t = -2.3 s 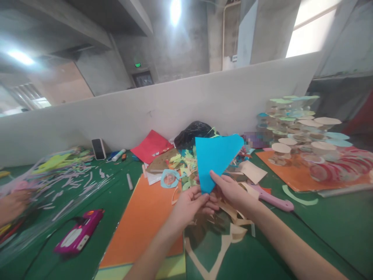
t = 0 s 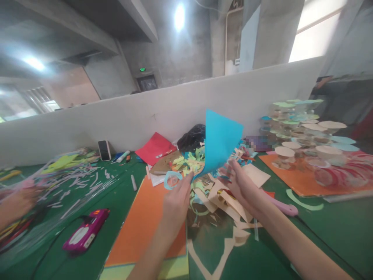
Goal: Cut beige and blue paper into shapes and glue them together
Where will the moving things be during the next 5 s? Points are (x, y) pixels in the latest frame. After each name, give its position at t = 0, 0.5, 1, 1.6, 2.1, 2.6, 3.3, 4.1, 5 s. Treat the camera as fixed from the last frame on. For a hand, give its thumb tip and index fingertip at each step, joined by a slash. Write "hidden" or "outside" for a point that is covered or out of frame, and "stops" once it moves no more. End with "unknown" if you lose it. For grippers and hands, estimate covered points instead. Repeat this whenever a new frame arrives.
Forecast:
blue paper sheet: (219, 141) (218, 160) (209, 160) (181, 157) (176, 156) (170, 156) (173, 158) (177, 155) (158, 144)
beige paper scraps with cut-out holes: (226, 199) (226, 199) (226, 199) (226, 199) (219, 180) (219, 165) (221, 146) (222, 147) (229, 148)
left hand: (189, 186)/(193, 176) (182, 184)/(192, 172) unknown
right hand: (231, 159)/(224, 157) (225, 164)/(225, 167) (220, 170)/(222, 176) (230, 194)/(223, 184) (221, 168)/(217, 177) unknown

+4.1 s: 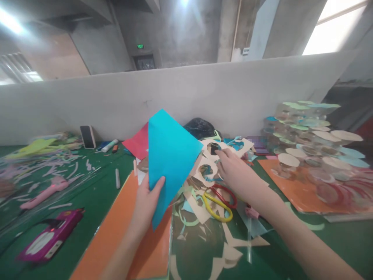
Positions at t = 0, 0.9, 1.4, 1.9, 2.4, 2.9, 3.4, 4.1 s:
blue paper sheet: (169, 156) (145, 142) (155, 140) (174, 150) (174, 151) (176, 152) (177, 153) (178, 157)
beige paper scraps with cut-out holes: (223, 152) (236, 158) stops
left hand: (165, 175)/(160, 166) (148, 170)/(136, 156) (152, 163)/(144, 153) (165, 171)/(161, 162) (164, 173)/(161, 164) (166, 174)/(162, 164) stops
right hand: (226, 167)/(218, 163) (213, 198)/(220, 199) (217, 196)/(214, 217) (208, 202)/(212, 204) (210, 198)/(214, 203) (212, 204)/(214, 207) (210, 207)/(217, 210) (212, 208)/(214, 207)

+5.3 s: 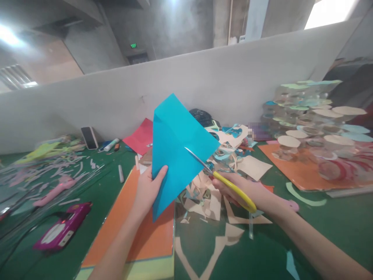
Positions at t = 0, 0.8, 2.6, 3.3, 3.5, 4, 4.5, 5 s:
blue paper sheet: (178, 149) (182, 154) (188, 169) (186, 174) (186, 175) (190, 179) (193, 186) (194, 194)
left hand: (166, 164)/(165, 163) (172, 167)/(170, 166) (179, 175)/(175, 169) (176, 171)/(174, 163) (178, 173)/(173, 164) (181, 176)/(176, 165) (184, 176)/(183, 165) (187, 179)/(185, 166)

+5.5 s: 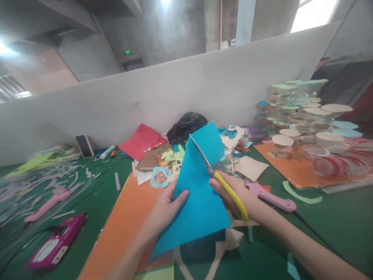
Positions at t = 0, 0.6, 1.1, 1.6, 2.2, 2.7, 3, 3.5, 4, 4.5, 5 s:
blue paper sheet: (194, 201) (191, 198) (191, 203) (195, 217) (195, 220) (162, 190) (162, 192) (174, 194) (182, 197) (184, 200) (199, 205)
scissors with yellow and red handles: (218, 177) (218, 176) (217, 177) (216, 180) (221, 179) (242, 179) (292, 178) (214, 196) (224, 212) stops
blue paper offcut strip: hidden (210, 142) (209, 146) (207, 150) (215, 155) (233, 226) stops
left hand: (188, 187)/(187, 174) (187, 186)/(187, 177) (178, 181)/(179, 179) (186, 185)/(192, 182) (188, 186)/(193, 188) (154, 169)/(161, 169) (152, 171)/(162, 167) (157, 173)/(167, 175) (164, 171)/(173, 171) (168, 173)/(171, 173) (205, 232)/(191, 181)
right hand: (205, 180)/(218, 189) (207, 184)/(217, 188) (205, 183)/(213, 189) (204, 182)/(211, 193) (207, 172)/(220, 192) (246, 163)/(238, 204) (266, 167)/(275, 210) (211, 190)/(220, 192) (204, 181)/(202, 197) (197, 188)/(202, 200) (203, 184)/(202, 179)

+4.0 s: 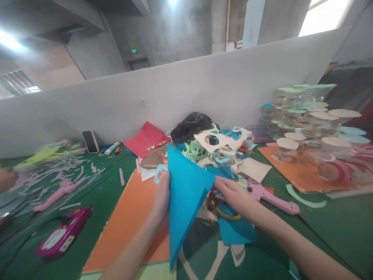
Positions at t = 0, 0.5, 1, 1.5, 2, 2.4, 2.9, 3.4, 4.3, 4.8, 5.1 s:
blue paper sheet: (186, 194) (188, 197) (204, 203) (195, 171) (198, 184) (208, 186) (205, 197) (207, 184) (202, 180) (217, 172) (217, 199)
left hand: (170, 168)/(177, 169) (173, 170)/(175, 171) (209, 228)/(195, 179) (174, 172)/(169, 165) (175, 173)/(169, 163) (182, 181)/(181, 172) (181, 182)/(183, 180) (181, 178)/(182, 171) (177, 179)/(174, 178) (194, 199)/(202, 187) (189, 191)/(191, 168)
right hand: (209, 180)/(206, 195) (203, 185)/(206, 197) (208, 182)/(206, 177) (229, 158)/(226, 156) (224, 165)/(221, 171) (224, 170)/(220, 169) (231, 180)/(221, 177) (221, 174)/(216, 167) (231, 156)/(221, 159) (223, 160)/(217, 158) (212, 174)/(211, 176)

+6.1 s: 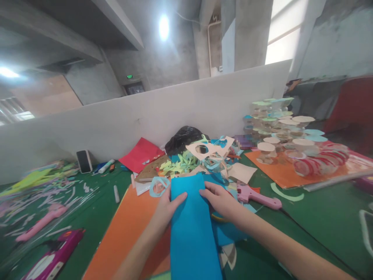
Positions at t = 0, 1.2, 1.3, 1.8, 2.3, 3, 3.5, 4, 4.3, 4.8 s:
blue paper sheet: (192, 227) (195, 229) (196, 230) (196, 231) (196, 232) (200, 234) (195, 236) (200, 235) (193, 222) (195, 215)
left hand: (189, 191)/(183, 182) (190, 193)/(184, 184) (191, 193)/(184, 184) (191, 194)/(185, 184) (191, 195)/(186, 184) (184, 187)/(189, 192) (185, 187)/(189, 193) (195, 196)/(193, 187) (185, 187)/(182, 180) (190, 193)/(186, 183)
right hand: (195, 189)/(202, 195) (196, 186)/(204, 193) (196, 188)/(203, 193) (198, 181)/(206, 191) (198, 182)/(206, 192) (201, 181)/(208, 190) (200, 183)/(207, 193) (199, 182)/(208, 193) (194, 196)/(208, 204) (197, 190)/(209, 198)

